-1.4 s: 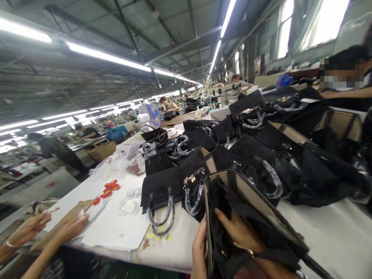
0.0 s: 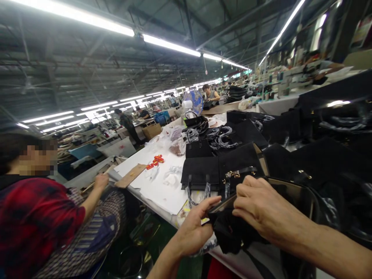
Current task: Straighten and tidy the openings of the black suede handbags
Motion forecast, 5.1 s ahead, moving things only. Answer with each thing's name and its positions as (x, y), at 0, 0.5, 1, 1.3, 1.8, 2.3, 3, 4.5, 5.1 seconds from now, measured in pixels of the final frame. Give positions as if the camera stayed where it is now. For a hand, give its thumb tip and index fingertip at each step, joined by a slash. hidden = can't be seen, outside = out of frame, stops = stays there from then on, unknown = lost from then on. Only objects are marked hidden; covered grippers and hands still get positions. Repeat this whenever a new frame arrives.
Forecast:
black suede handbag: (267, 229) (266, 235) (266, 231) (265, 230) (264, 229) (266, 229) (262, 231) (257, 226) (262, 227)
left hand: (215, 229)/(221, 200) (222, 210)/(225, 204) (219, 207)/(223, 203) (218, 206)/(221, 203) (223, 203)/(221, 208) (222, 200)/(222, 202) (222, 200)/(223, 200) (242, 191)/(249, 189) (252, 185)/(249, 189)
right hand: (233, 209)/(241, 217) (231, 199)/(237, 209) (229, 196)/(233, 205) (228, 196)/(233, 205) (226, 197)/(231, 205) (248, 183)/(252, 189) (247, 181)/(248, 184) (267, 174)/(270, 183) (272, 185)/(269, 188)

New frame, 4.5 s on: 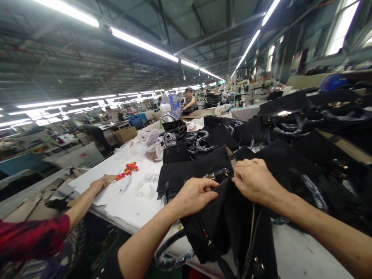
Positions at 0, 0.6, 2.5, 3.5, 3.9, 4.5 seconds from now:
black suede handbag: (230, 229) (234, 229) (282, 240) (291, 237) (288, 232) (287, 231)
left hand: (216, 195)/(222, 192) (225, 188)/(222, 192) (232, 187)/(236, 181) (294, 195)/(287, 193) (288, 181)/(281, 181) (285, 178)/(276, 177)
right hand: (237, 176)/(240, 184) (241, 185)/(239, 188) unknown

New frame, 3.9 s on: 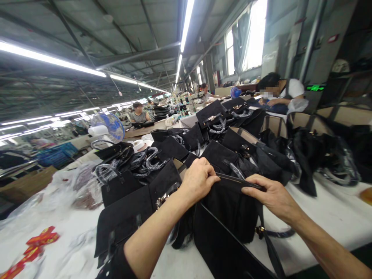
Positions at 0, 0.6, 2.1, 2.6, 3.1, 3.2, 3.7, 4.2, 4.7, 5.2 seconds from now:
left hand: (219, 178)/(214, 181) (217, 176)/(211, 179) (211, 175)/(208, 177) (211, 176)/(208, 178) (212, 176)/(209, 177) (212, 176)/(208, 177) (205, 178)/(204, 179) (201, 177)/(200, 179) (199, 178)/(198, 181) (198, 211)/(196, 177)
right hand: (242, 187)/(243, 190) (240, 183)/(242, 190) (230, 183)/(236, 185) (224, 182)/(234, 183) (225, 181)/(234, 182) (221, 182)/(231, 182) (217, 179)/(225, 181) (217, 181)/(225, 183) (214, 182)/(223, 185) (211, 182)/(211, 184)

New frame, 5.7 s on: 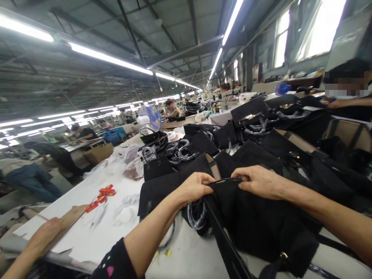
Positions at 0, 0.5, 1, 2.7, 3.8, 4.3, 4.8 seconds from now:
black suede handbag: (259, 229) (257, 228) (255, 232) hidden hidden (281, 225) (266, 232)
left hand: (213, 195)/(219, 189) (216, 196)/(216, 193) (218, 197)/(218, 193) (219, 192)/(216, 179) unknown
right hand: (242, 185)/(236, 186) (231, 182)/(233, 186) (224, 185)/(224, 187) unknown

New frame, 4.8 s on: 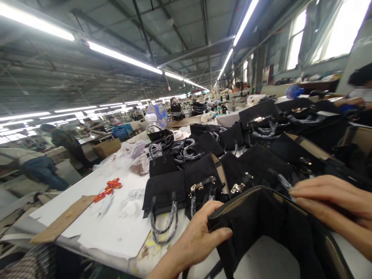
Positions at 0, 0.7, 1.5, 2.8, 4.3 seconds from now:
black suede handbag: (273, 236) (264, 252) (264, 253) (266, 247) (269, 243)
left hand: (227, 234)/(229, 214) (219, 226)/(219, 217) (223, 224)/(222, 219) (214, 216)/(217, 222) (240, 208)/(242, 209)

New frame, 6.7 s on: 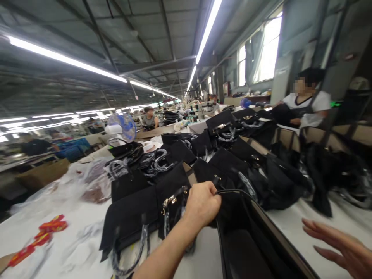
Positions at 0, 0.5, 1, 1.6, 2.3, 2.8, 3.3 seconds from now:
black suede handbag: (259, 240) (262, 220) (268, 234) (272, 238) (268, 230) (268, 226) (269, 225)
left hand: (215, 195)/(216, 198) (217, 197)/(218, 196) (213, 209)/(223, 189) (266, 215)/(264, 202) (255, 193)/(249, 195) (253, 190)/(246, 192) (252, 188)/(247, 191)

